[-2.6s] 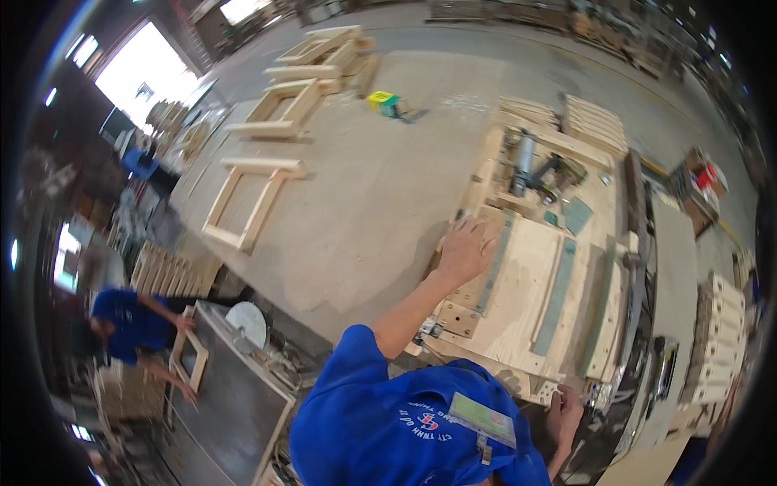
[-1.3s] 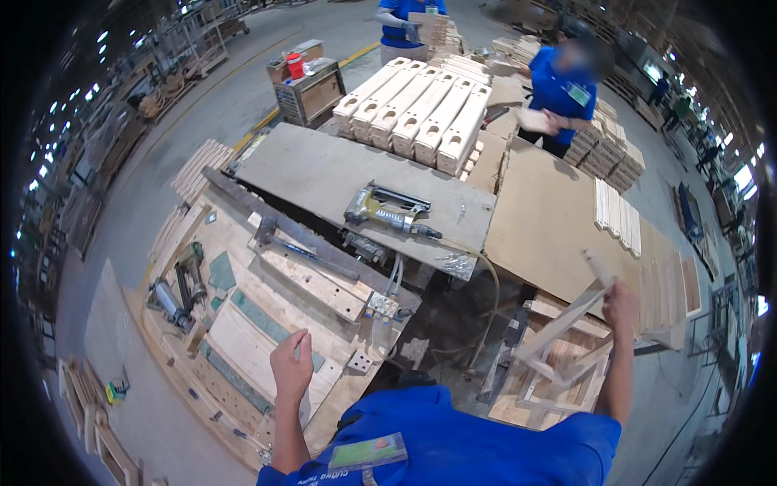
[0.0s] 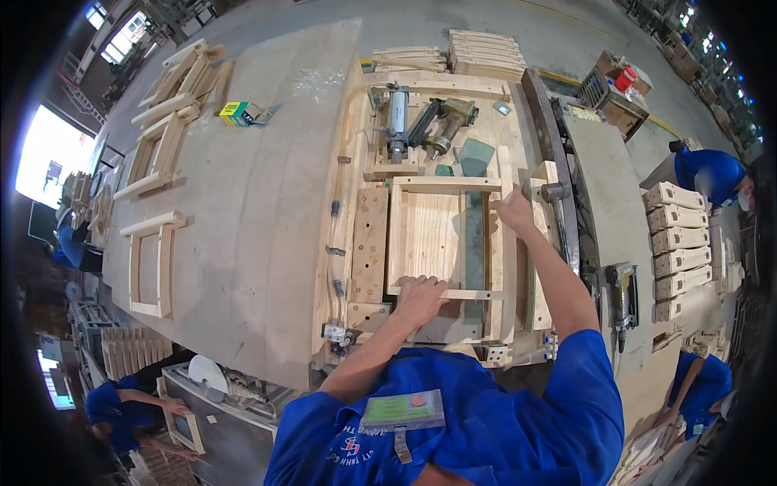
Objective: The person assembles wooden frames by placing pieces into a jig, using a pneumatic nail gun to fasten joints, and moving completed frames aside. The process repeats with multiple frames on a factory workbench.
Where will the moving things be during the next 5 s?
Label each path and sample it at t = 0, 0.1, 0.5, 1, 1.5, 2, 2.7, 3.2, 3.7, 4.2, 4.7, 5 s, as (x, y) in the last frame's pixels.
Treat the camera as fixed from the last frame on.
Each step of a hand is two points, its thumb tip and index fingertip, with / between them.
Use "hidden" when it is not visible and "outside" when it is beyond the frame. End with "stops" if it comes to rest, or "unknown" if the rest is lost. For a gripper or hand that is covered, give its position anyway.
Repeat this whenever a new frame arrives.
dark mallet: (560, 213) (560, 213) (560, 213) (560, 213) (560, 213) (544, 223) (645, 157) (585, 167) (555, 301) (523, 196) (550, 209) (549, 218)
left hand: (446, 301)/(443, 291) (438, 304)/(434, 293) (435, 308)/(430, 295) (391, 323)/(389, 313) (456, 283)/(452, 276) (458, 279)/(451, 273) (458, 279)/(451, 276) (458, 279)/(453, 274) (457, 282)/(449, 278) (468, 280)/(460, 276) (477, 284)/(463, 289) (476, 284)/(461, 289)
right hand: (494, 202)/(514, 181) (488, 208)/(506, 193) (477, 264)/(486, 244) (447, 317)/(452, 294) (569, 346)/(591, 335) (540, 280)/(558, 262) (635, 178)/(607, 179) (575, 210)/(561, 241) (525, 346)/(521, 359) (521, 219)/(510, 236) (546, 239)/(551, 248) (542, 246)/(550, 254)

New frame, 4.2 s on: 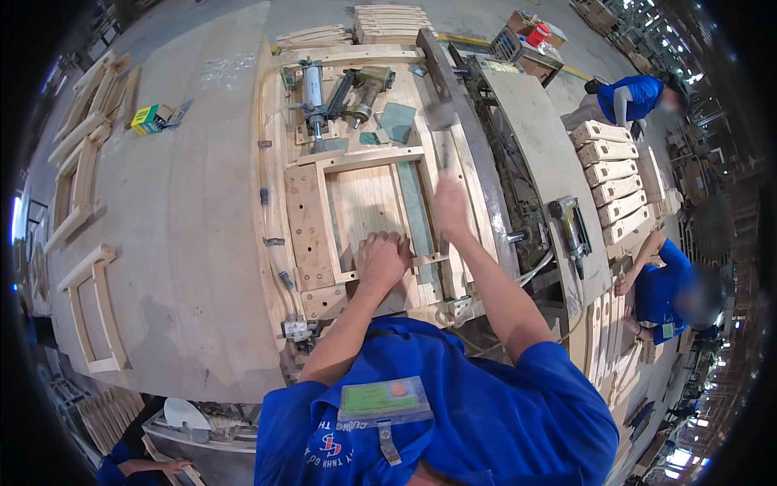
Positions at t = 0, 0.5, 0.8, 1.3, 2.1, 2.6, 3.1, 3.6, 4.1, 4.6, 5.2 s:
dark mallet: (444, 146) (469, 154) (466, 164) (477, 157) stops
pneumatic nail gun: (569, 227) (569, 227) (569, 227) (564, 214) (474, 278) (466, 270) (444, 165) (432, 154) (424, 153) (330, 158) (327, 161)
left hand: (407, 243)/(397, 241) (416, 244)/(403, 254) (416, 245)/(402, 254) (416, 244)/(404, 252) (464, 295)/(459, 299) (463, 286)/(457, 296) (443, 197)/(437, 205) (435, 182)/(429, 193) (434, 180)/(426, 190) (360, 176)/(365, 172) (360, 177)/(365, 174)
right hand: (447, 169)/(440, 187) (475, 183)/(481, 192) (471, 192)/(480, 198) (553, 223)/(566, 204) (466, 290)/(469, 279) (463, 283)/(463, 275) (436, 174)/(442, 170) (427, 161)/(433, 154) (422, 160)/(428, 160) (340, 174)/(340, 157) (338, 173)/(337, 162)

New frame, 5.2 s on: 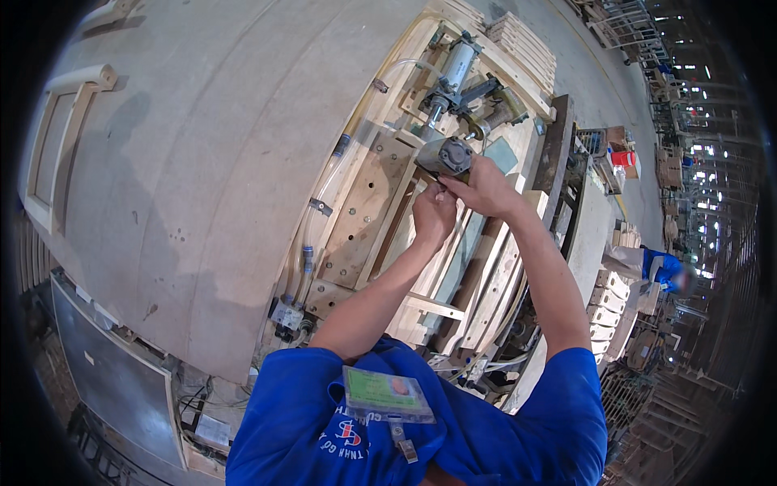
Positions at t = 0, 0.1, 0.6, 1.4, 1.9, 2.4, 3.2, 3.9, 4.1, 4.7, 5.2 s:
wooden frame: (437, 238) (437, 238) (437, 238) (437, 238) (437, 238) (437, 238) (434, 233) (490, 262) (537, 255) (448, 383) (104, 306)
pneumatic nail gun: (446, 162) (444, 161) (425, 254) (401, 281) (550, 332) (562, 345) (552, 349) stops
left hand: (445, 191)/(450, 190) (447, 187)/(451, 189) (428, 270)/(436, 275) (414, 295)/(424, 299) (337, 304)/(331, 294) (420, 320)/(417, 303) (411, 294)/(411, 277) (486, 315)/(487, 291) (507, 336)/(513, 314) (364, 444)/(333, 353) (142, 278)/(139, 274)
right hand: (443, 180)/(447, 166) (444, 180)/(448, 168) (422, 279)/(418, 242) (399, 303)/(398, 271) (537, 336)/(553, 322) (556, 340)/(574, 329) (484, 367)/(481, 363) (539, 369)/(533, 355) (565, 361)/(541, 336) (421, 368)/(439, 341) (259, 376)/(239, 345)

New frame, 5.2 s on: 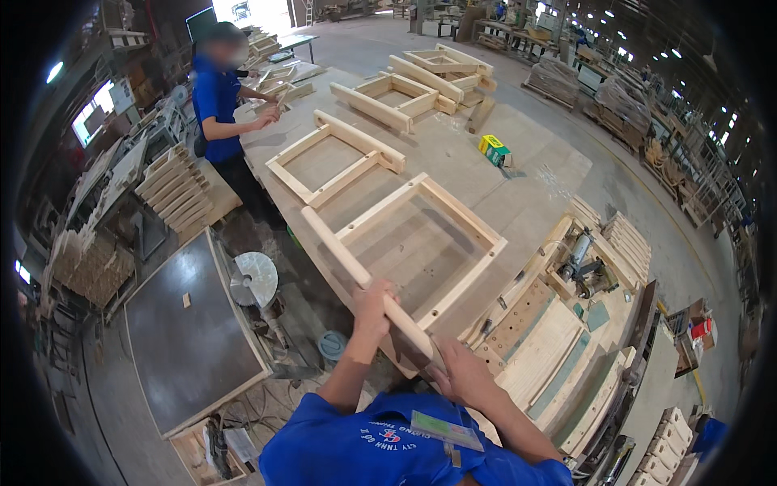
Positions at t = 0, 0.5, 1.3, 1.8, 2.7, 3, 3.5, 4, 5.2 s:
wooden frame: (410, 253) (311, 174) (182, 268) stops
wooden frame: hidden hidden hidden outside outside outside (593, 401) (569, 349) (566, 349)
left hand: (387, 278)/(378, 277) (293, 172)/(291, 177) (338, 150)/(330, 149) (529, 278)/(529, 270) (519, 456)/(521, 449) (547, 470)/(554, 464) (533, 449)/(558, 435) (528, 391)/(532, 383) (516, 385)/(523, 377)
right hand: (432, 369)/(437, 340) (487, 390)/(490, 376) (487, 397)/(493, 387) outside outside unknown

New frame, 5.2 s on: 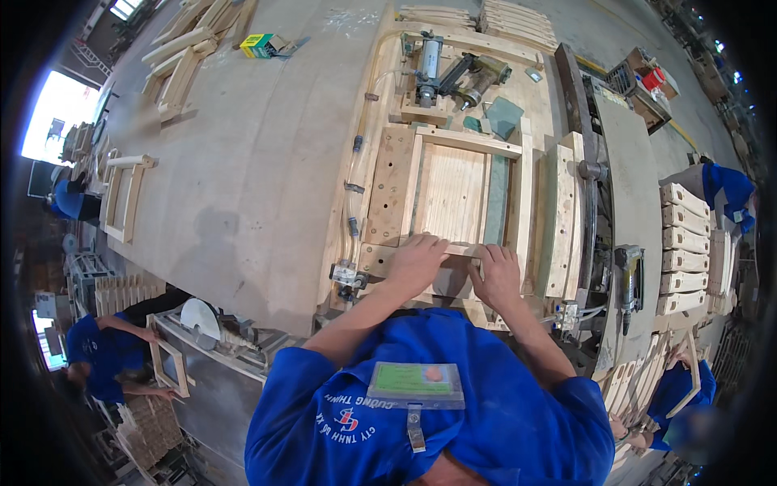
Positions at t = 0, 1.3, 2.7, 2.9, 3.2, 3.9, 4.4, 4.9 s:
wooden frame: (467, 194) (446, 203) stops
left hand: (444, 258)/(446, 244) (477, 222)/(471, 221) stops
right hand: (471, 270)/(479, 250) (580, 290)/(593, 280) (556, 284)/(573, 272) stops

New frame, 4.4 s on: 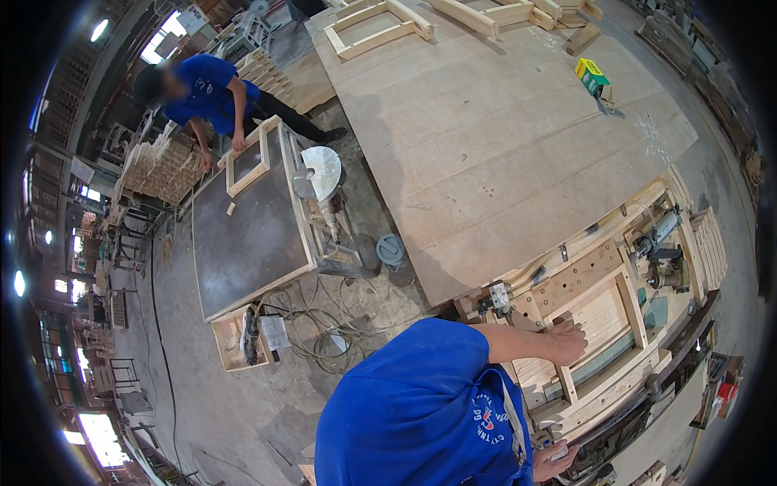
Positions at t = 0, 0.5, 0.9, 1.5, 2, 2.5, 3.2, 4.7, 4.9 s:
dark mallet: (634, 405) (634, 405) (634, 405) (634, 405) (634, 405) (634, 405) (634, 405) (663, 470) hidden
right hand: (569, 441)/(583, 446) (568, 442)/(582, 446) (566, 441)/(578, 446) (567, 441)/(577, 447) (567, 439)/(578, 447) (566, 441)/(575, 449) (555, 445)/(570, 450) (628, 482)/(623, 471) outside

